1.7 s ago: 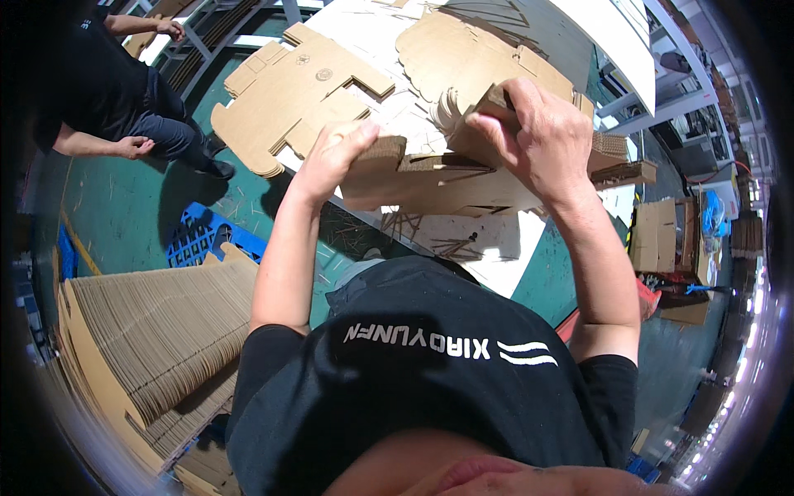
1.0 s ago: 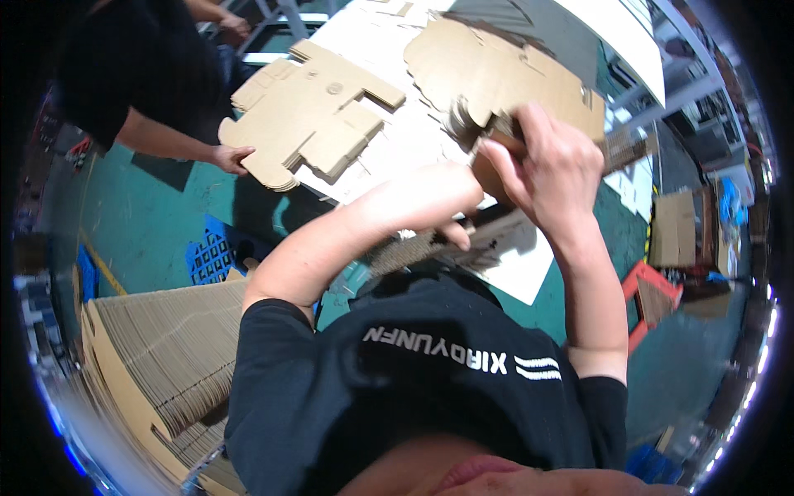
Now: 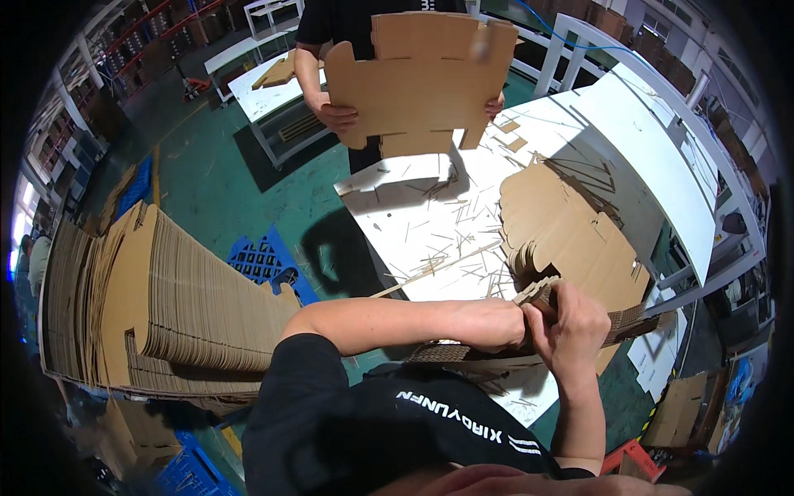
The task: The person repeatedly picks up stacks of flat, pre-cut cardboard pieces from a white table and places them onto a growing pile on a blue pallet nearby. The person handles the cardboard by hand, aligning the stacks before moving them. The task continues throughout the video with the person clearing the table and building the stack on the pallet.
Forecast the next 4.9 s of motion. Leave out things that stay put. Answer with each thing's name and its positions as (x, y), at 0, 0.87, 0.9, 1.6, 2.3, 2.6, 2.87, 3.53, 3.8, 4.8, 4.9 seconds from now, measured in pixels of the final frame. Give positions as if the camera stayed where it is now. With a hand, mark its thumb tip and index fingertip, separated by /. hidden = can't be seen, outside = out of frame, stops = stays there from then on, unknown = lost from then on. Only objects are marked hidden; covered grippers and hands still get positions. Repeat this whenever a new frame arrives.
stack of die-cut cardboard sheets: (527, 341) (507, 308) (494, 305) (411, 271) (409, 218) (413, 214) stops
stack of die-cut cardboard sheets: (571, 236) (571, 236) (571, 236) (571, 236) (571, 236) (571, 236) (642, 249) (645, 232) (626, 208) (615, 209) (615, 209)
left hand: (502, 344)/(498, 341) (412, 338)/(404, 308) (408, 336)/(400, 307) (347, 276)/(345, 272) (399, 260)/(387, 243) (501, 269)/(498, 248) (525, 261)/(518, 239) (536, 237)/(522, 242) (535, 253)/(522, 250) (540, 256)/(526, 250) (535, 248)/(518, 242)
right hand: (534, 307)/(556, 295) (484, 282)/(490, 253) (479, 277)/(481, 243) (496, 366)/(508, 353) (532, 376)/(548, 368) (596, 362)/(609, 364) (596, 354)/(603, 356) (608, 342)/(599, 343) (604, 348)/(598, 351) stops

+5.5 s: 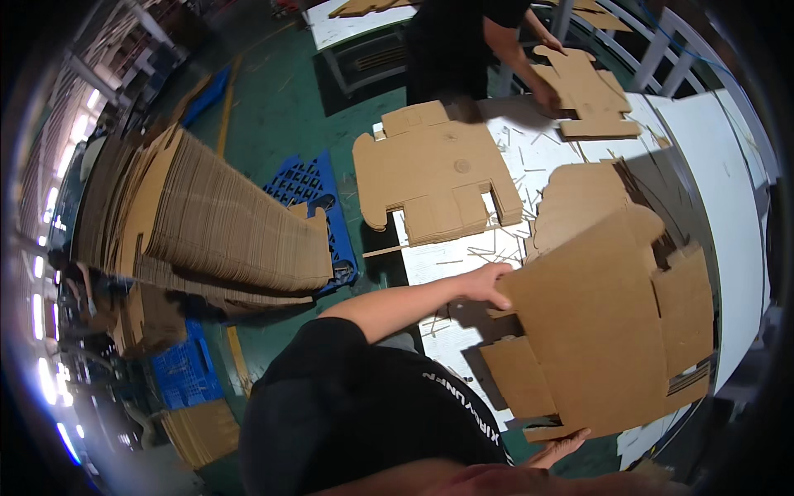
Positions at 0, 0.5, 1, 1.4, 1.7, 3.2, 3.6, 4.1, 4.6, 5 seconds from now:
stack of die-cut cardboard sheets: (595, 329) (558, 355) (513, 389) (526, 384) (515, 382) (431, 412) (425, 409) (430, 408) (443, 404) (439, 408)
left hand: (505, 306)/(515, 281) (434, 314)/(454, 292) (435, 310)/(455, 292) (442, 302)/(470, 259) (463, 296)/(477, 250) (444, 363)/(455, 354) (451, 353)/(460, 355) (448, 357)/(451, 353) (452, 352)/(456, 349) (452, 350)/(462, 351)
right hand: (588, 427)/(590, 415) (522, 447)/(549, 444) (506, 456)/(537, 456) (517, 450)/(541, 445) (511, 457)/(528, 454) (401, 442)/(409, 447) (402, 437)/(403, 446) (390, 437)/(401, 438) (399, 430)/(409, 441) (403, 435)/(416, 446)

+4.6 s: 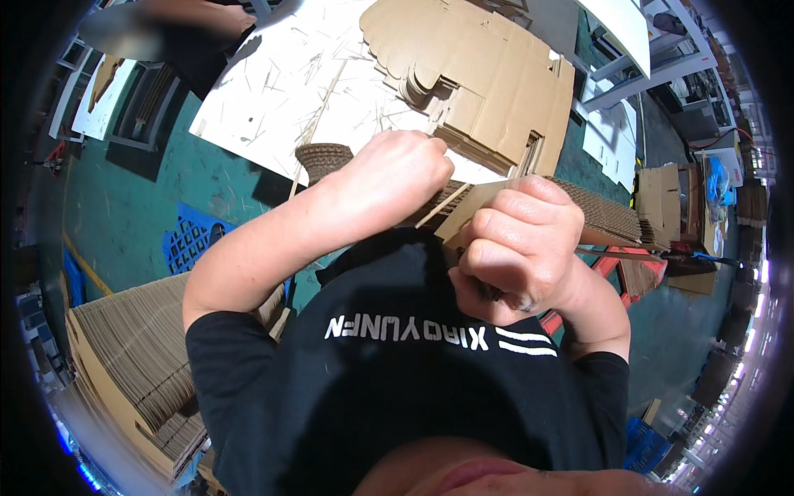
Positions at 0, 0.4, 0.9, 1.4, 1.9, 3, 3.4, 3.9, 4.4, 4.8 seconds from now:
stack of die-cut cardboard sheets: (471, 205) (473, 212) (459, 204) (459, 210) (482, 202) (500, 147) (512, 157) (528, 173) (470, 172) (473, 172)
left hand: (423, 179)/(423, 174) (421, 177)/(430, 168) (445, 201)/(438, 195) (199, 8)/outside (467, 246)/(458, 104) (541, 145)/(580, 53) (535, 161)/(564, 103) (531, 134)/(566, 78) (506, 147)/(541, 84) (503, 149)/(535, 82)
right hand: (469, 272)/(490, 263) (477, 272)/(500, 262) (467, 235)/(500, 235) (453, 224)/(490, 224) (422, 206)/(472, 163) (540, 199)/(566, 171) (519, 226)/(547, 198) (514, 197)/(494, 184) (476, 150)/(458, 161) (464, 163)/(451, 163)

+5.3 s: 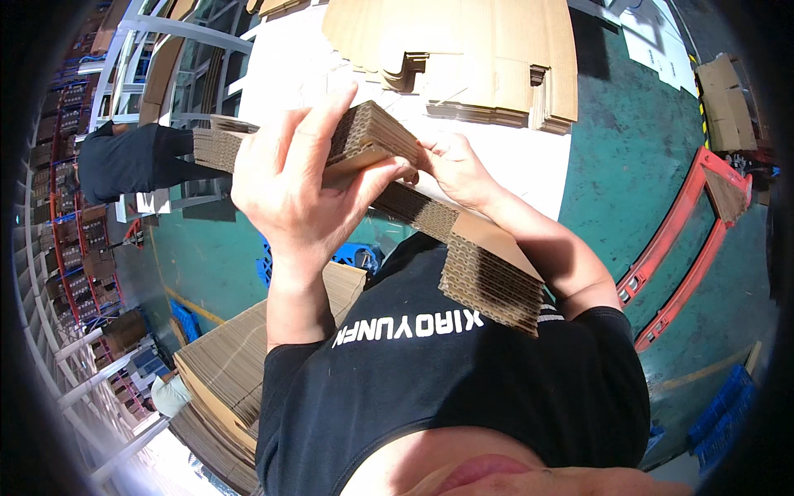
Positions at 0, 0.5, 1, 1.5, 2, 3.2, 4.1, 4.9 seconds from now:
stack of die-cut cardboard sheets: (378, 186) (373, 187) (369, 165) (417, 94) (372, 136) (336, 180) (301, 192) (297, 198)
left hand: (390, 161)/(347, 85) (388, 163)/(339, 91) (410, 120)/(371, 57) (393, 137)/(358, 102) (341, 197)/(329, 186) (344, 175)/(286, 120) (307, 146)/(257, 151) (306, 165)/(268, 168)
right hand: (405, 154)/(386, 151) (403, 177)/(388, 146) (484, 192)/(468, 146) (491, 97)/(498, 83) (460, 78)/(456, 79) (436, 216)/(447, 179) (375, 171)/(370, 159) (392, 157)/(387, 159)

